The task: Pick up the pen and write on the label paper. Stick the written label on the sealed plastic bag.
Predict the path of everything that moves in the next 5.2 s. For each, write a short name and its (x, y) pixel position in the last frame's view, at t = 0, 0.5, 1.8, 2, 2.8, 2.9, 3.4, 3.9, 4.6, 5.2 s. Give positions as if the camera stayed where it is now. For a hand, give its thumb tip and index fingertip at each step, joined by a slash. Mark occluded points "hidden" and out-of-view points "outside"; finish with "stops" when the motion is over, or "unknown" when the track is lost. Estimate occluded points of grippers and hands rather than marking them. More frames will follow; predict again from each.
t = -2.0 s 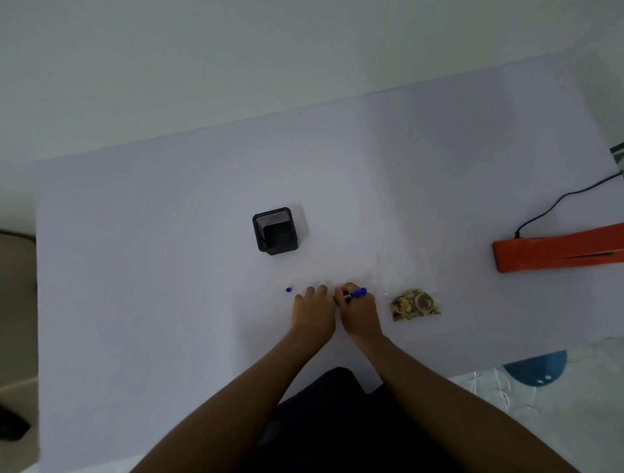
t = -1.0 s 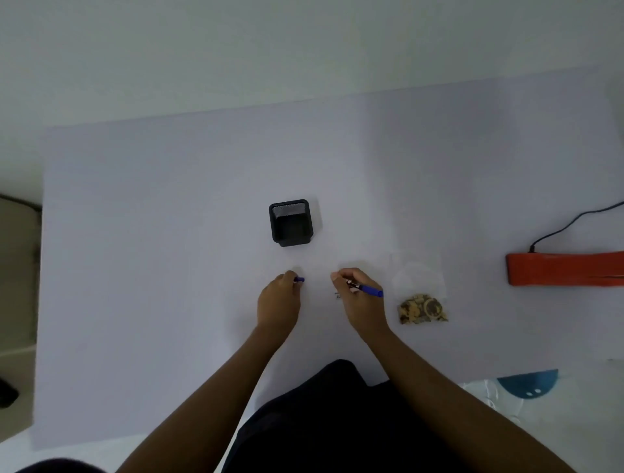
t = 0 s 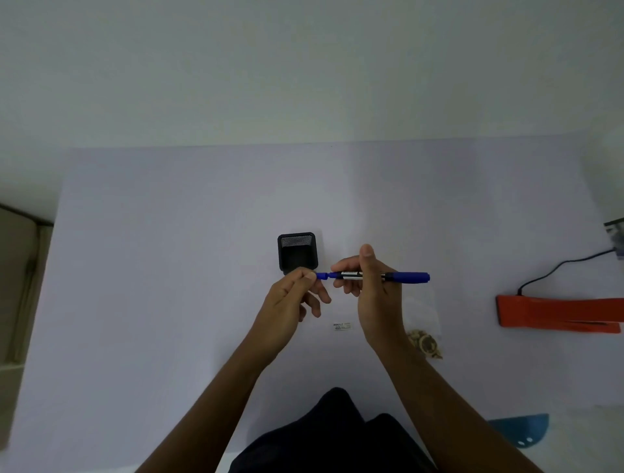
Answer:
blue marker pen: (377, 277) (378, 269) (296, 249) (294, 239) (295, 200) stops
small blue pen cap: (321, 276) (331, 271) (283, 235) (284, 226) (286, 188) stops
black mesh pen holder: (297, 252) (297, 252) (299, 253) (302, 240) (301, 207) stops
small white written label: (341, 326) (341, 326) (341, 326) (341, 326) (341, 326) (341, 326) (341, 326) (340, 324) (339, 321) (387, 329)
left hand: (307, 272)/(324, 282) (317, 266)/(331, 285) (287, 240)/(281, 240) (292, 237)/(286, 226) (327, 275)/(322, 269) (338, 304)/(335, 301) (359, 331)/(344, 327) (348, 324)/(344, 329) (340, 322)/(346, 327) (397, 330)/(391, 329)
right hand: (365, 248)/(336, 267) (360, 243)/(349, 267) (319, 263)/(315, 260) (320, 250)/(315, 247) (352, 269)/(347, 265) (360, 293)/(355, 288) (373, 340)/(369, 326) (369, 340)/(366, 324) (360, 342)/(353, 322) (400, 337)/(396, 335)

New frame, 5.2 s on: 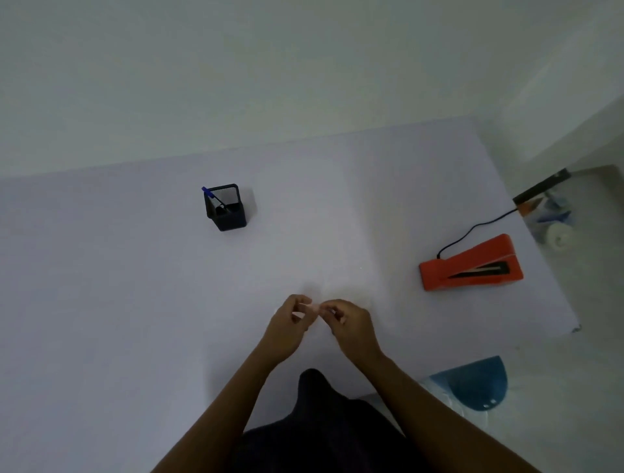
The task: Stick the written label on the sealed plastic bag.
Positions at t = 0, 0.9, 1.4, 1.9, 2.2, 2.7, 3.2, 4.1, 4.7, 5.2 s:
small white written label: (318, 309) (342, 297) (339, 296) (341, 294) (342, 294) (343, 294) (345, 293) (344, 292) (337, 260) (315, 203)
clear plastic bag of dried herbs: (350, 311) (350, 311) (350, 311) (350, 311) (350, 311) (350, 311) (350, 311) (347, 310) (336, 277) (316, 215)
left hand: (314, 304)/(313, 306) (338, 294)/(339, 302) (334, 292)/(334, 300) (332, 296)/(331, 295) (332, 298)/(330, 294) (347, 288)/(326, 287) (342, 289)/(324, 289) (327, 288)/(324, 289) (325, 281)/(311, 280) (308, 217)/(295, 219)
right hand: (322, 311)/(319, 310) (348, 294)/(352, 302) (341, 291)/(350, 300) (339, 290)/(357, 296) (335, 286)/(357, 296) (334, 290)/(356, 298) (346, 293)/(367, 299) (361, 288)/(372, 305) (354, 288)/(353, 289) (329, 224)/(331, 229)

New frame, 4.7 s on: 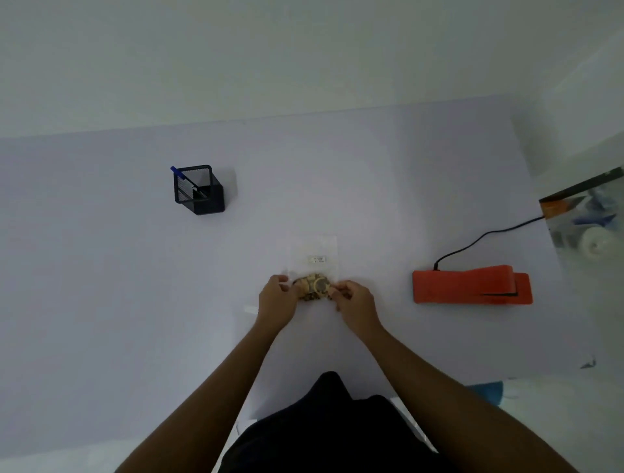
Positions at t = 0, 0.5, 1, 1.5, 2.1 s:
small white written label: (318, 259) (303, 191) stops
clear plastic bag of dried herbs: (314, 278) (301, 206) stops
orange heat sealer: (472, 286) (472, 286) (472, 286) (472, 286) (476, 273)
left hand: (300, 282)/(287, 278) (290, 208)/(278, 208) (307, 220)/(293, 215) (415, 278)/(397, 272) (461, 266)/(433, 276)
right hand: (333, 291)/(333, 293) (316, 217)/(319, 221) (331, 230)/(335, 229) (421, 308)/(417, 308) (511, 300)/(520, 280)

